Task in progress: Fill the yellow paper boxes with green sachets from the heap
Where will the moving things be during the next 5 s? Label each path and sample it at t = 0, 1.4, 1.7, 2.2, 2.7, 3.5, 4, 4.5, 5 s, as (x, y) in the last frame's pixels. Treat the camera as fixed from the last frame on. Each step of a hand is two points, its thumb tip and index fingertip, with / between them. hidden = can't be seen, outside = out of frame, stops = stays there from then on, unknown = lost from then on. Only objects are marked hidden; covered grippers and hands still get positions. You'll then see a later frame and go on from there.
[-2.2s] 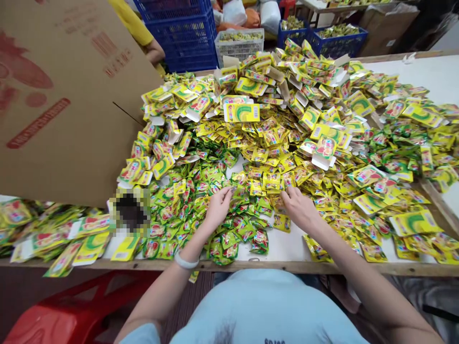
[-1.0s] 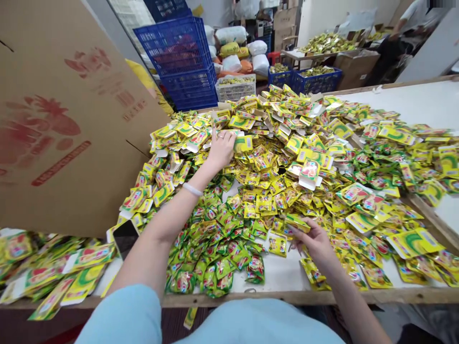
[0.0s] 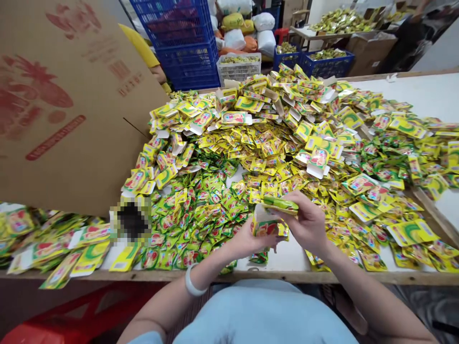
yellow paper box: (268, 226) (399, 188) (424, 194) (424, 194) (424, 194) hidden hidden hidden hidden
yellow paper box: (318, 161) (318, 161) (318, 161) (318, 161) (318, 161) (318, 161) (320, 158) (298, 193) (265, 246)
small stack of sachets: hidden hidden hidden (288, 227) (274, 218) (303, 215) (309, 219) (315, 222) (280, 236)
left hand: (286, 238)/(274, 234) (267, 216)/(265, 201) (265, 221)/(260, 202) (262, 212)/(260, 210) (265, 208)/(270, 206) (289, 213)/(294, 211) (316, 160)/(329, 165) unknown
right hand: (284, 210)/(280, 207) (333, 219)/(333, 207) (289, 234)/(281, 230) (296, 225)/(295, 229) (284, 220)/(286, 223) (300, 219)/(298, 210) (283, 255)/(273, 248) (305, 226)/(304, 218) (276, 236)/(269, 236)

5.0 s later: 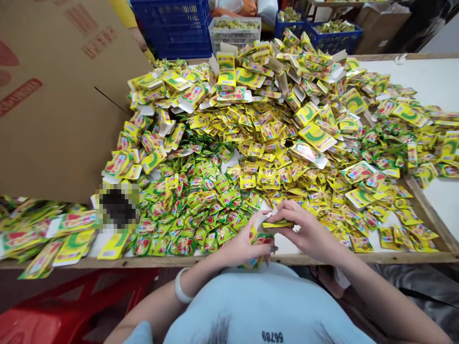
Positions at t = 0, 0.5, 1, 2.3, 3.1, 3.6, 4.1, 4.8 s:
yellow paper box: (261, 235) (263, 237) (266, 238) (420, 185) (420, 185) (420, 185) hidden hidden
yellow paper box: (226, 70) (226, 70) (226, 70) (226, 70) (226, 70) (224, 101) (222, 125) (257, 224)
small stack of sachets: hidden hidden hidden hidden (261, 204) (283, 207) (294, 207) (268, 216)
left hand: (278, 251)/(273, 221) (277, 252)/(273, 213) (281, 257)/(275, 220) (253, 202)/(249, 187) (260, 203)/(260, 211) unknown
right hand: (273, 225)/(266, 226) (275, 227)/(268, 218) (274, 231)/(271, 224) (293, 211)/(282, 201) (267, 206)/(267, 204) (287, 211)/(281, 203) (293, 214)/(289, 209) (272, 218)/(261, 221)

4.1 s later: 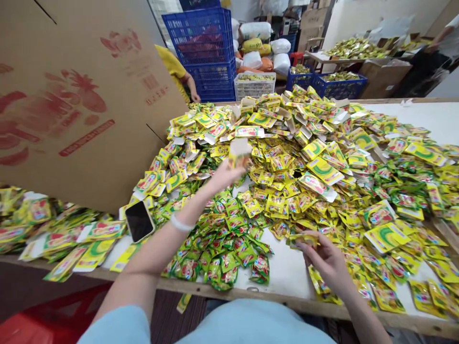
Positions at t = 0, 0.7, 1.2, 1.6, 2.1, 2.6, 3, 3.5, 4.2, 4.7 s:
yellow paper box: (240, 154) (265, 253) (287, 265) outside outside outside outside outside hidden hidden
yellow paper box: (318, 186) (318, 186) (318, 186) (318, 186) (318, 186) (318, 186) (319, 185) (276, 232) (285, 262) hidden
small stack of sachets: (303, 239) (276, 244) hidden hidden hidden hidden hidden hidden hidden hidden
small stack of sachets: hidden hidden hidden hidden (259, 225) (309, 232) (328, 240) (294, 226) hidden hidden
left hand: (249, 160)/(247, 158) (285, 272)/(273, 262) (293, 278)/(293, 240) (252, 207)/(255, 203) (254, 213)/(254, 225) (307, 194)/(308, 195) (314, 194)/(316, 184) (293, 258)/(286, 227) (295, 291)/(291, 240) (254, 214)/(251, 206)
right hand: (302, 246)/(299, 240) (280, 247)/(269, 249) (303, 263)/(298, 272) (288, 232)/(289, 229) (267, 233)/(273, 233) (304, 232)/(297, 229) (323, 244)/(318, 244) (292, 230)/(289, 230) (292, 270)/(288, 283) unknown

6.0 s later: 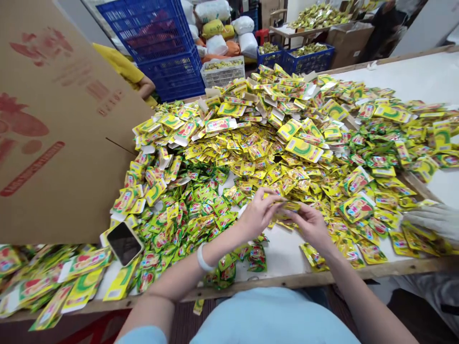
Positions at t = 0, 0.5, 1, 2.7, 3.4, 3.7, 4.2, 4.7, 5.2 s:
yellow paper box: (304, 149) (305, 150) (258, 226) (380, 205) hidden hidden hidden hidden hidden
yellow paper box: hidden hidden hidden hidden hidden hidden hidden (232, 211) (257, 249)
small stack of sachets: (287, 204) (295, 230) (262, 208) hidden hidden hidden hidden hidden hidden
small stack of green sachets: hidden hidden hidden hidden (243, 211) (261, 207) (248, 202) (232, 197) (267, 213)
left hand: (278, 204)/(282, 200) (295, 158)/(303, 148) (275, 239)/(269, 221) (233, 196)/(232, 192) (242, 215)/(248, 209) (249, 188)/(251, 184) unknown
right hand: (284, 211)/(278, 206) (293, 237)/(287, 237) (269, 213)/(263, 208) (239, 207)/(237, 204) (246, 215)/(243, 203) (257, 211)/(255, 213) unknown

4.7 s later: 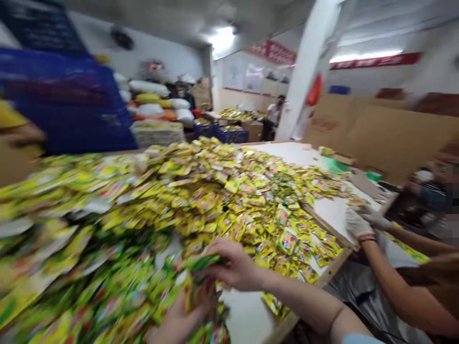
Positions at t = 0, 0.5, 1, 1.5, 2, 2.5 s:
yellow paper box: (197, 290) (244, 335) (239, 319) (244, 334) (250, 332) hidden
small stack of green sachets: (203, 262) (245, 270) (243, 274) (251, 311) hidden hidden
left hand: (220, 297)/(218, 287) outside (274, 329)/(255, 329) outside/(258, 335) outside/(263, 309) (218, 300)/(211, 270)
right hand: (186, 291)/(191, 277) (246, 280)/(244, 285) (248, 287)/(245, 283) (249, 309)/(247, 319) (266, 340)/outside (311, 235)/(307, 222)

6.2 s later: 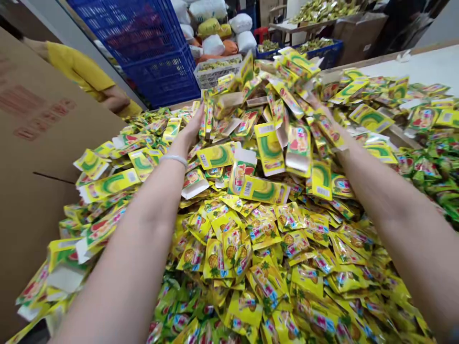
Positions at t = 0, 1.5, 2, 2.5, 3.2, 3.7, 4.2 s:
armful of yellow paper boxes: (265, 129) (254, 201) stops

